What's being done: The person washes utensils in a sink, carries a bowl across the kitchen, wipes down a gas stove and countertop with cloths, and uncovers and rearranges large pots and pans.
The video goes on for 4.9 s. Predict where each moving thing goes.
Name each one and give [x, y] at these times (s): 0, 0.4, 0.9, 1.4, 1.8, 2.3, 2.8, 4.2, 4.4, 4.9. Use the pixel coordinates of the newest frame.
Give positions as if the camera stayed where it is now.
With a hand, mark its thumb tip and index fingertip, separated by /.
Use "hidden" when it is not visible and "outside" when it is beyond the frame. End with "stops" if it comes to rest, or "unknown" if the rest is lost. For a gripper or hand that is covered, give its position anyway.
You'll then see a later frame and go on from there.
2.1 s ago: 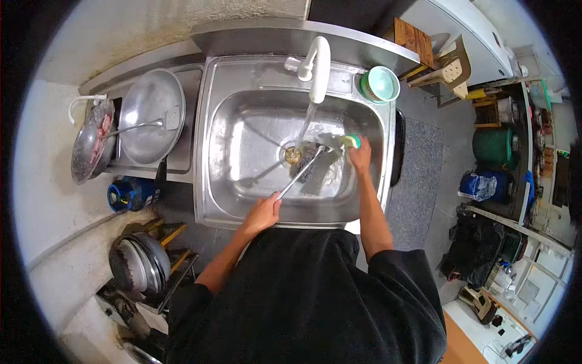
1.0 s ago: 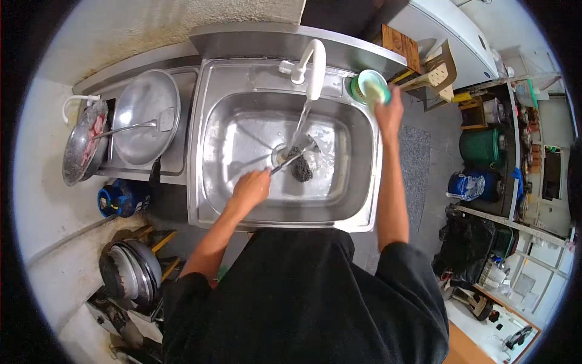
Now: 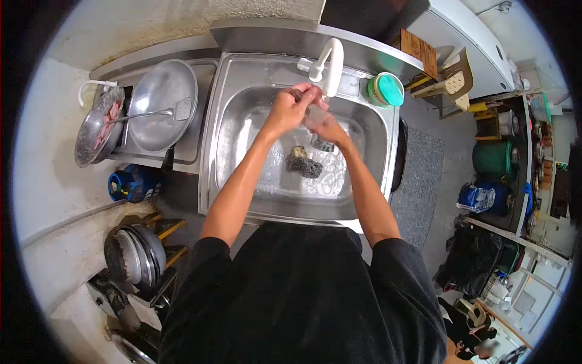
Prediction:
long-handled metal spatula: [311, 116] [287, 108] [270, 108] [314, 116] [315, 115] [287, 101] [290, 114] [145, 128] [155, 131] [158, 126]
steel wool scrubber: [305, 167] [305, 167] [305, 167] [305, 167] [305, 167] [305, 167] [305, 167] [300, 172] [311, 164] [352, 75]
left hand: [316, 91]/[321, 97] [279, 57]/[291, 65] [243, 45]/[260, 52] [329, 105]/[333, 111] [325, 125]/[326, 125] [303, 108]/[304, 107] [299, 123]/[302, 122] [149, 121]/[152, 119] [155, 121]/[161, 122] [315, 134]/[314, 133]
right hand: [303, 124]/[301, 109] [295, 135]/[298, 135] [297, 139]/[299, 144] [320, 162]/[317, 158] [311, 148]/[310, 147] [305, 134]/[311, 138] [303, 146]/[298, 142] [298, 178]/[308, 165] [309, 157]/[318, 157] [351, 110]/[347, 113]

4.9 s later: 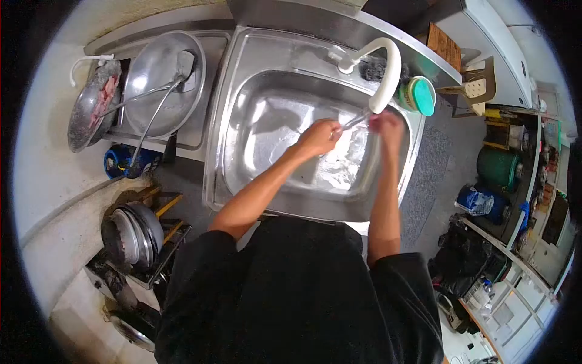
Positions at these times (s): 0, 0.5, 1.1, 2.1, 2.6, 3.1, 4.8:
metal sink drain strainer: [313, 145] [316, 146] [362, 168] [354, 145] [311, 145] stops
left hand: [340, 134]/[337, 131] [314, 135]/[314, 124] [314, 103]/[314, 95] [340, 45]/[332, 58] [347, 51]/[345, 56] [258, 228]/[250, 219] [225, 309]/[225, 304]
right hand: [381, 112]/[375, 113] [333, 152]/[334, 147] [371, 172]/[372, 167] [362, 152]/[365, 155] [358, 168]/[356, 162] [424, 158]/[417, 146] [295, 248]/[295, 254]

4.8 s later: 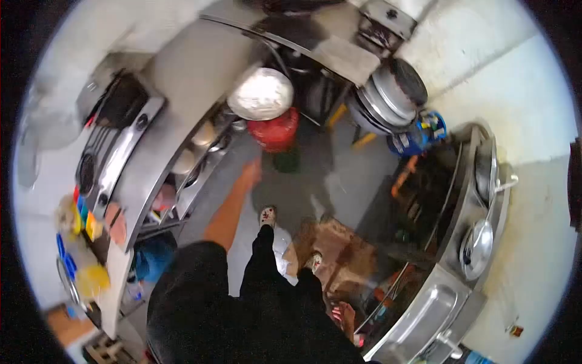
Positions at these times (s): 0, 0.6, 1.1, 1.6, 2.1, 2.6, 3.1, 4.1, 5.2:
steel bowl of flour: [261, 94] [265, 122] [294, 301] outside outside outside outside outside outside
left hand: [256, 160]/[261, 163] [258, 153]/[259, 150] [280, 291]/[281, 290] outside outside outside outside outside outside
right hand: [347, 305]/[340, 304] [282, 337]/[278, 335] [223, 348]/[220, 345] outside [235, 356]/[234, 353] outside outside outside outside

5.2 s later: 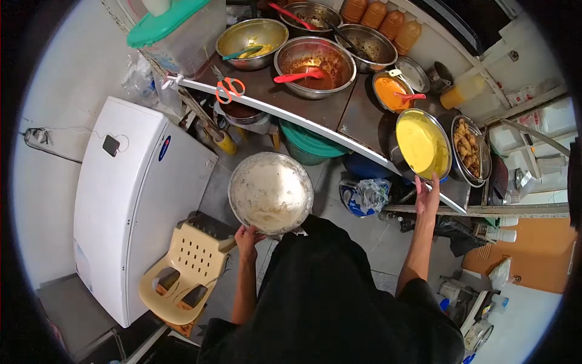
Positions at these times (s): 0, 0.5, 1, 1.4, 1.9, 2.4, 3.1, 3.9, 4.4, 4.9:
steel bowl of flour: [270, 193] [273, 191] [271, 190] [274, 189] [284, 182] [299, 142] hidden hidden hidden hidden
steel bowl of yellow batter: [422, 146] [421, 146] [421, 146] [421, 146] [421, 146] [421, 146] [421, 146] [407, 143] [421, 136] [415, 128]
left hand: [253, 226]/[255, 225] [255, 222]/[257, 221] [256, 224]/[259, 223] [261, 219]/[262, 217] [274, 208]/[277, 207] [295, 156]/[296, 156] [250, 257]/[252, 260] [250, 240]/[253, 240] [260, 255]/[261, 256] [287, 267]/[288, 267]
right hand: [435, 175]/[430, 170] [433, 184]/[423, 183] [383, 177]/[379, 177] [329, 153]/[326, 156] [336, 150]/[331, 152] [344, 135]/[341, 132] [396, 205]/[390, 205] [410, 170]/[416, 176] [441, 170]/[440, 175] [351, 300]/[345, 303]

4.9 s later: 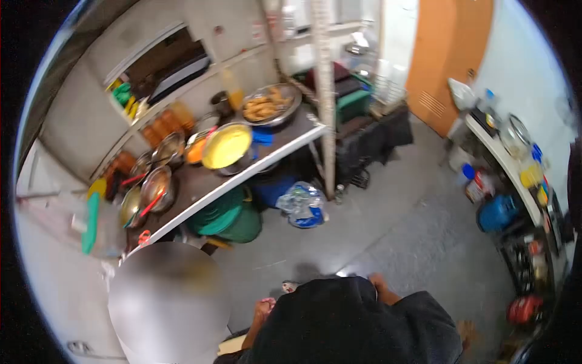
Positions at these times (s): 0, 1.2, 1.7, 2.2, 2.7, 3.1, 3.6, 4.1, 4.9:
left hand: [272, 302]/[275, 302] [500, 242]/[498, 242] [516, 245]/[513, 247] [554, 232]/[553, 234] unknown
right hand: [364, 274]/[366, 280] [444, 328]/[439, 327] [501, 314]/[498, 314] [532, 298]/[531, 298] unknown

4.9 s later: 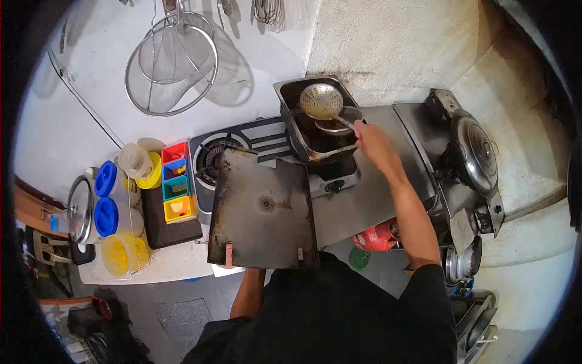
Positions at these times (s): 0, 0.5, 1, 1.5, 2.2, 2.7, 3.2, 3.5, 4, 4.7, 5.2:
square metal fryer lid: [265, 209] [284, 223] [328, 244] [418, 299] [370, 240] [358, 109] [349, 114] [345, 115] [340, 115] [351, 114] [398, 122]
rectangular steel fryer pan: [320, 120] [320, 120] [320, 120] [320, 120] [320, 120] [320, 120] [320, 120] [320, 120] [337, 127] [348, 122] [398, 126]
metal skimmer and strainer: [329, 109] [359, 146] [394, 198] [454, 355] outside hidden hidden hidden hidden hidden hidden
left hand: [258, 224]/[251, 223] [271, 235]/[263, 233] [299, 267]/[292, 262] [374, 307]/[370, 302] [391, 228]/[383, 220] [361, 95]/[352, 88] [356, 103]/[344, 97] [350, 105]/[338, 100] [311, 108]/[303, 114] [323, 104]/[317, 107] [377, 114]/[369, 115]
right hand: [361, 143]/[362, 136] [364, 137]/[369, 131] [412, 238]/[418, 234] outside outside [413, 309]/[413, 309] [422, 229]/[422, 229] [409, 151]/[407, 150] [372, 107]/[368, 110] [378, 106]/[377, 109] [418, 116]/[418, 119]

